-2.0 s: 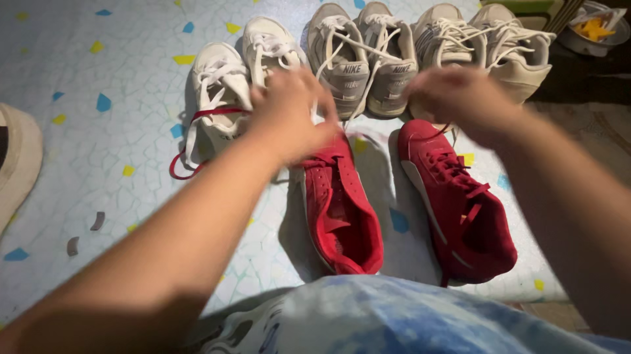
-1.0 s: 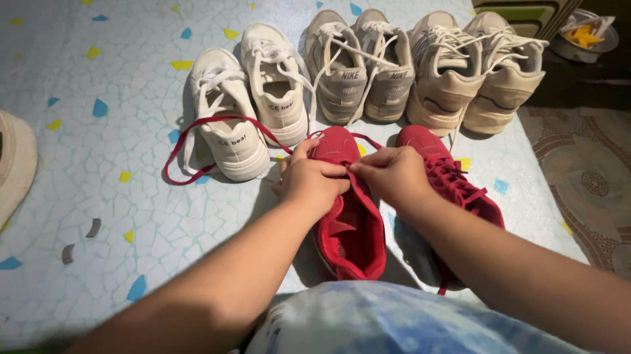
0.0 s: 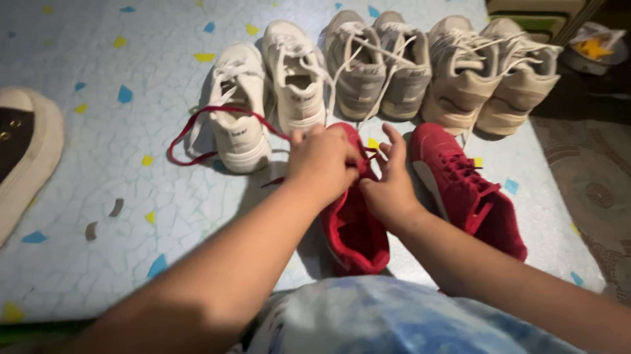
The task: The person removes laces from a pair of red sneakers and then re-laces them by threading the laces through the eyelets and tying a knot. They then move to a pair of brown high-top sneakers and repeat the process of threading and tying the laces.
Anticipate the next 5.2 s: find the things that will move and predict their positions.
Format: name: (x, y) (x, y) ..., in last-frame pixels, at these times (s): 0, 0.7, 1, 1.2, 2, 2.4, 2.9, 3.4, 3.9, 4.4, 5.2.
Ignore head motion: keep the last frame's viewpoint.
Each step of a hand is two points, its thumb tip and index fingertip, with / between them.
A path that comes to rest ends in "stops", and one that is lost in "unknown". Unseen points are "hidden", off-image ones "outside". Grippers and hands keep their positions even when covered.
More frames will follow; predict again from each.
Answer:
red sneaker: (353, 200) (345, 200) (349, 203) (371, 214) (377, 195) (361, 205) (363, 196) (363, 194) (358, 193) (383, 191) (383, 191)
red shoelace: (219, 109) (279, 184) (302, 227) (314, 230) (283, 124) (283, 172) (324, 140) (296, 204) (318, 196) (335, 195) (407, 112)
left hand: (350, 173)/(351, 161) (283, 174)/(268, 163) (309, 120)/(309, 135) (316, 138)/(319, 152) (351, 149)/(317, 126) (361, 175)/(352, 163) (330, 151)/(314, 154) (347, 185)/(329, 180) (353, 146)/(342, 136) (385, 97)/(373, 113) (388, 133)/(380, 126)
right hand: (363, 183)/(385, 126) (367, 182)/(379, 122) (375, 195)/(375, 129) (392, 200)/(378, 139) (393, 177)/(406, 140) (373, 178)/(386, 143) (380, 173)/(393, 139) (378, 174)/(394, 132) (372, 154)/(376, 123) (417, 91)/(416, 93) (440, 82)/(426, 84)

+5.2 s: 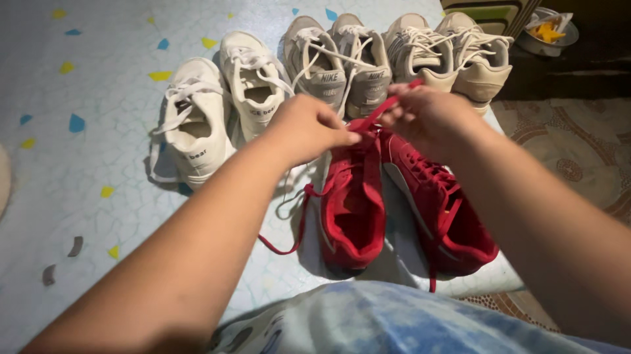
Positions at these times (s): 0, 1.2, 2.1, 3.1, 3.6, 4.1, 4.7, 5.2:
red sneaker: (352, 197) (350, 195) (341, 194) (355, 204) (361, 217) (356, 219) (337, 212) (315, 219)
red shoelace: (373, 118) (349, 117) (342, 151) (311, 197) (307, 190) (338, 187) (355, 167) (358, 175)
left hand: (355, 140)/(347, 134) (338, 146)/(331, 144) (336, 164)/(318, 164) (320, 133)/(321, 159) (328, 151)/(325, 151) (359, 150)/(322, 115) (318, 202)/(281, 155) (305, 202)/(302, 179)
right hand: (403, 86)/(391, 88) (350, 170)/(351, 157) (380, 147)/(382, 142) (343, 176)/(369, 148) (349, 189)/(382, 163) (407, 154)/(397, 162) (571, 77)/(561, 85) (490, 76)/(486, 67)

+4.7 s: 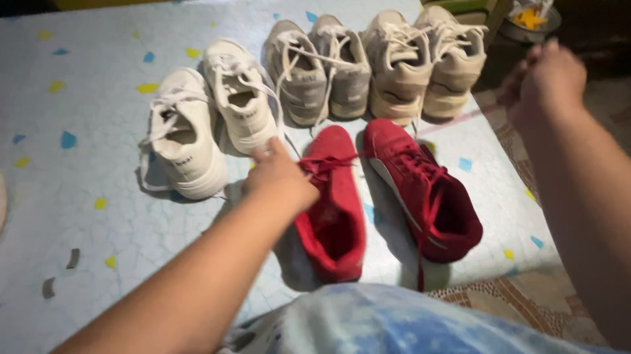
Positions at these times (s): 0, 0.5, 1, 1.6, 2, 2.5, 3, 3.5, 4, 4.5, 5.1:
red sneaker: (332, 202) (311, 208) (312, 209) (322, 197) (334, 193) (325, 197) (336, 181) stops
red shoelace: (350, 159) (351, 166) (317, 166) (286, 154) (230, 169) (267, 214) (271, 191) (297, 119) (312, 126) (315, 122) (326, 136)
left hand: (312, 191)/(275, 148) (299, 191)/(295, 169) (315, 198)/(313, 184) (259, 151)/(250, 138) (31, 114)/(49, 133) (312, 157)/(307, 160) (298, 119)/(285, 147) (267, 94)/(260, 105) (327, 134)/(320, 139) (323, 140)/(319, 142) (323, 143)/(318, 134)
right hand: (550, 57)/(541, 66) (469, 61)/(465, 53) (328, 171)/(323, 167) (340, 180)/(351, 135) (355, 178)/(356, 134) (338, 170)/(334, 170) (353, 69)/(334, 89) (356, 114)/(353, 124) (339, 163)/(339, 152) stops

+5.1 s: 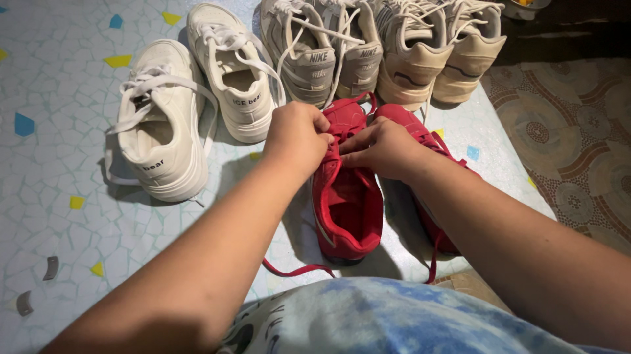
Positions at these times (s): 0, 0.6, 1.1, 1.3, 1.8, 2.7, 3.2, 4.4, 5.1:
red sneaker: (347, 183) (326, 185) (330, 188) (328, 192) (327, 193) (324, 193) (337, 195) (325, 196) (326, 190)
red shoelace: (335, 133) (328, 133) (338, 147) (331, 147) (342, 152) (317, 143) (265, 136) (358, 147) (270, 125)
white ICE bear sneaker: (163, 120) (163, 120) (163, 120) (163, 120) (163, 120) (163, 120) (155, 113) (142, 127) (142, 127)
left hand: (332, 140)/(326, 130) (316, 167)/(284, 127) (320, 171)/(316, 165) (328, 184)/(322, 168) (331, 181)/(324, 166) (323, 171)/(323, 167) (248, 131)/(235, 126) (315, 118)/(291, 62) (263, 143)/(269, 137)
right hand: (347, 163)/(342, 150) (415, 135)/(397, 119) (419, 84)/(408, 83) (350, 149)/(344, 145) (350, 143)/(341, 136) (330, 158)/(330, 142) (347, 169)/(337, 103) (346, 62)/(345, 76) (318, 176)/(317, 163)

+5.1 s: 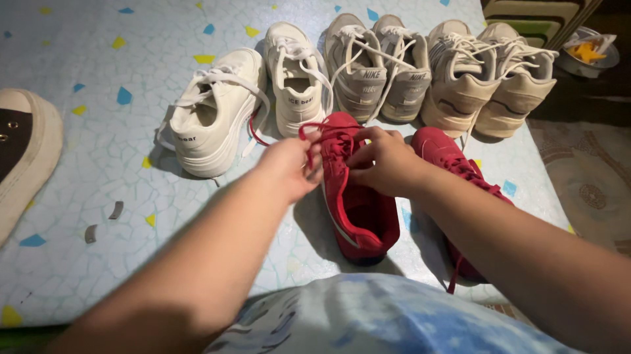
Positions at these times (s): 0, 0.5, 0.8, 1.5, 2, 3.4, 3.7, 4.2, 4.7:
red shoelace: (315, 128) (317, 134) (316, 132) (342, 143) (403, 141) (357, 151) (356, 156) (289, 173) (348, 117)
white ICE bear sneaker: (215, 112) (215, 112) (215, 112) (215, 112) (215, 112) (215, 112) (215, 112) (210, 108) (201, 113)
left hand: (306, 143)/(313, 138) (322, 150)/(320, 157) (331, 156)/(326, 152) (348, 164)/(331, 155) (333, 174)/(310, 146) (362, 189)/(361, 180) (353, 172)/(347, 164) (233, 157)/(205, 148) (324, 111)/(321, 129)
right hand: (351, 179)/(352, 168) (355, 176)/(352, 164) (355, 176)/(351, 165) (350, 172)/(352, 159) (561, 90)/(555, 76) (371, 172)/(364, 159) (381, 188)/(390, 131) (374, 154)/(365, 141) (396, 106)/(395, 112)

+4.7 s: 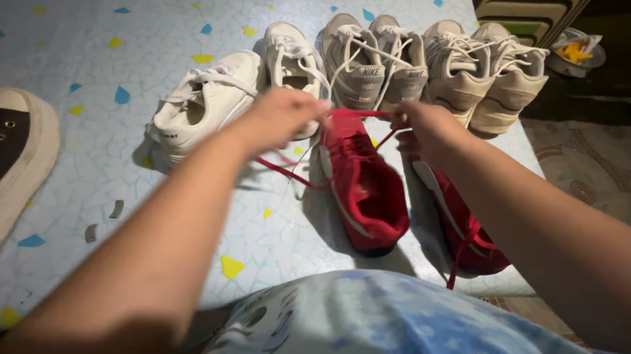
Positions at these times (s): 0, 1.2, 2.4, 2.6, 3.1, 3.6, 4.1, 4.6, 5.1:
red sneaker: (362, 183) (361, 186) (368, 188) (369, 186) (369, 188) (370, 189) (378, 187) (383, 192) (384, 192)
red shoelace: (350, 114) (312, 171) (323, 147) (320, 137) (357, 154) (361, 154) (363, 172) (370, 167) (367, 172)
left hand: (327, 108)/(324, 126) (309, 131)/(311, 142) (320, 151)/(317, 156) (332, 149)/(337, 154) (355, 161)/(343, 157) (360, 161)/(346, 163) (376, 179)/(361, 165) (380, 181)/(366, 176) (366, 185)/(370, 167)
right hand: (397, 103)/(395, 110) (346, 169)/(345, 159) (360, 164)/(378, 182) (376, 167)/(376, 179) (366, 191)/(362, 175) (366, 191)/(364, 177) (377, 176)/(376, 175) (381, 181)/(378, 181) (376, 184)/(373, 184)

